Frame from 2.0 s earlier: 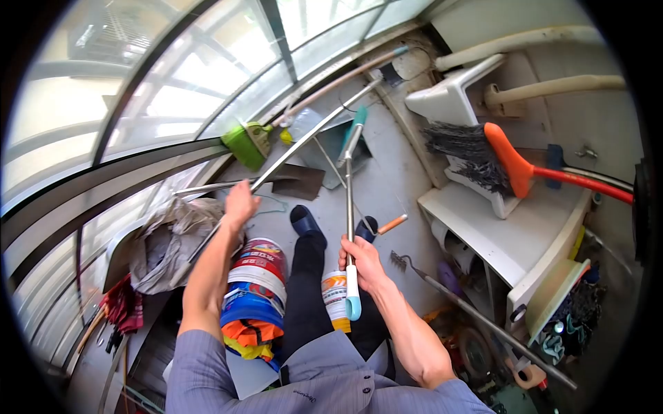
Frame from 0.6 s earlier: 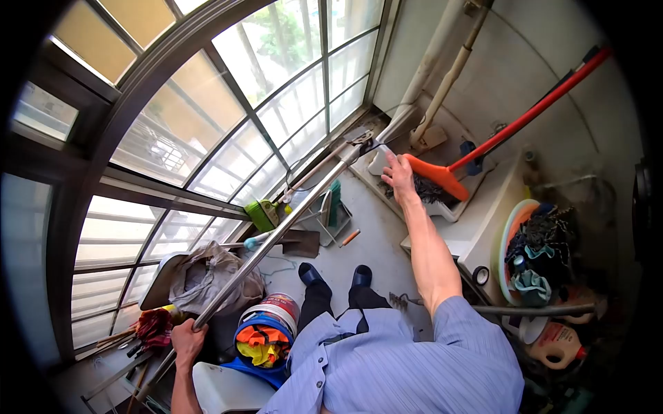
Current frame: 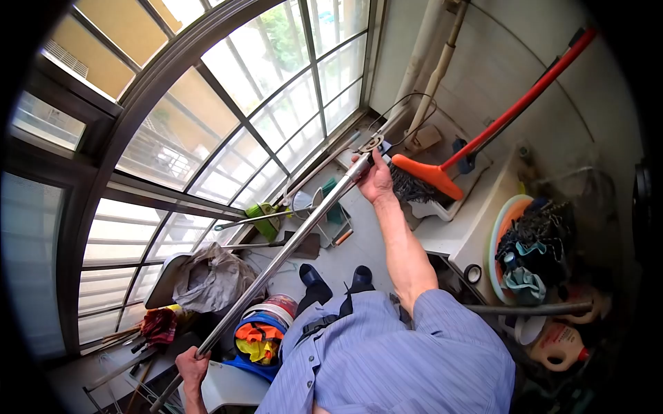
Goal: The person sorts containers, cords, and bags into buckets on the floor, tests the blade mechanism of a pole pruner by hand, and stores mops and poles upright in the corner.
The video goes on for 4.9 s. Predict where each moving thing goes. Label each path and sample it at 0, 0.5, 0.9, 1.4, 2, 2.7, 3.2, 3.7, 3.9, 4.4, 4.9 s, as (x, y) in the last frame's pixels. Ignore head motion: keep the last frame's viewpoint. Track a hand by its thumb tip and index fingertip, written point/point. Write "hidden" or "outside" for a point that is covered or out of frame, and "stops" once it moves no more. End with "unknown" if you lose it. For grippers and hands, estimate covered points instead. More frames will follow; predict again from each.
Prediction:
long steel pole with wire-frame head: (287, 246) (290, 244) (310, 246) (319, 254) (323, 261) (301, 251) (257, 246) (219, 225) (223, 222) (229, 244) (235, 258)
left hand: (206, 351)/(198, 359) (206, 327)/(201, 334) (222, 327)/(217, 335) (218, 332)/(217, 338) (249, 358)/(240, 361) (209, 342)/(202, 349) (119, 336)/(110, 331) (259, 237)/(229, 199) (258, 228)/(252, 211) (308, 273)/(289, 252) (258, 228)/(268, 226)
right hand: (377, 148)/(361, 152) (372, 159)/(365, 159) (402, 169)/(402, 156) (409, 188)/(406, 173) (411, 194)/(414, 180) (377, 172)/(369, 173) (352, 162)/(350, 170) (324, 171)/(315, 180) (332, 173)/(322, 182) (344, 171)/(335, 181) (329, 194)/(321, 201)

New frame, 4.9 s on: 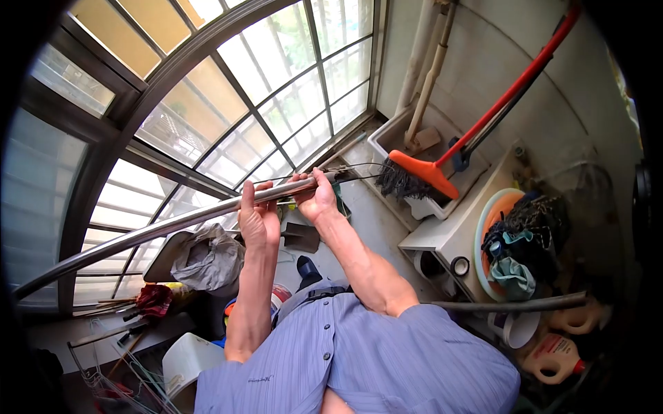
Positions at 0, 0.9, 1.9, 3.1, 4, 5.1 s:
long steel pole with wire-frame head: (223, 208) (275, 219) (292, 231) (271, 239) (261, 252) (252, 246)
left hand: (244, 178)/(253, 179) (248, 204)/(261, 196) (267, 235)/(270, 219) (239, 242)/(251, 242) (246, 248)/(253, 249) (249, 243)/(251, 243)
right hand: (315, 163)/(307, 168) (385, 192)/(389, 180) (399, 192)/(392, 183) (380, 201)/(383, 190) (368, 204)/(372, 193) (360, 191)/(372, 189)

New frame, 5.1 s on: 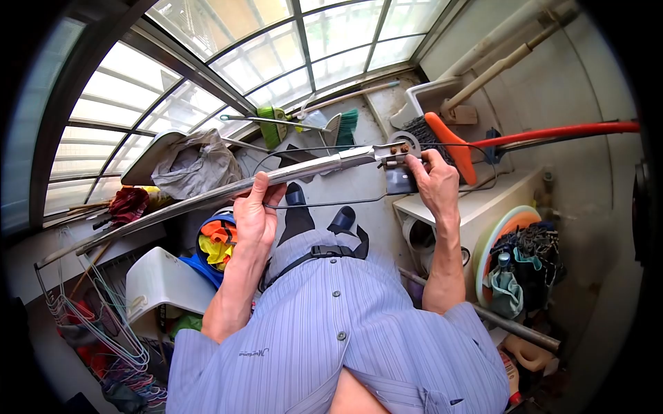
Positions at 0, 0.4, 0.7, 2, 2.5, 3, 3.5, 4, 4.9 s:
long steel pole with wire-frame head: (264, 180) (269, 179) (268, 184) (278, 187) (274, 179) (281, 179) (280, 190) (318, 125) (504, 50)
left hand: (261, 176)/(262, 176) (271, 180)/(266, 171) (278, 189)/(267, 169) (263, 191)/(263, 180) (257, 174)/(262, 173) (258, 177)/(260, 172) (268, 201)/(254, 173) (316, 128)/(314, 108) (505, 94)/(508, 91)
right hand: (410, 157)/(420, 159) (414, 154)/(420, 146) (410, 156)/(421, 142) (401, 168)/(414, 152) (410, 163)/(418, 154) (412, 163)/(419, 156) (403, 173)/(420, 154) (390, 221)/(397, 204) (430, 230)/(439, 221)

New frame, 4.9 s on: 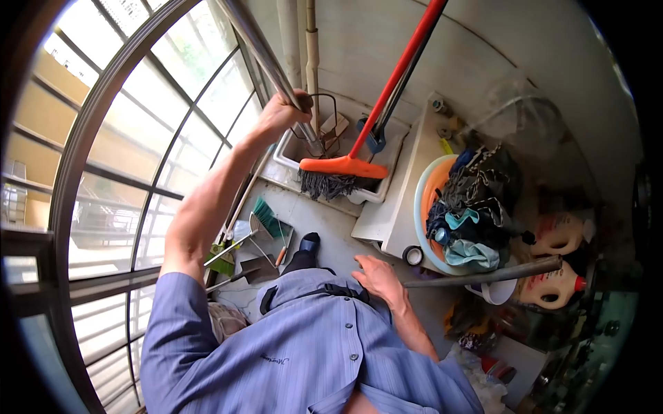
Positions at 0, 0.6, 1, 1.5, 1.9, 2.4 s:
long steel pole with wire-frame head: (276, 78) outside outside outside outside (349, 33)
left hand: (309, 116)/(310, 109) (332, 103)/(331, 100) (333, 99)/(331, 96) (343, 102)/(338, 97) (349, 86)/(333, 75) (278, 159)/(270, 154)
right hand: (355, 274)/(358, 259) (351, 265)/(358, 255) (352, 259)/(358, 248) (353, 256)/(349, 256) (353, 262)/(358, 254) (354, 251)/(358, 243)

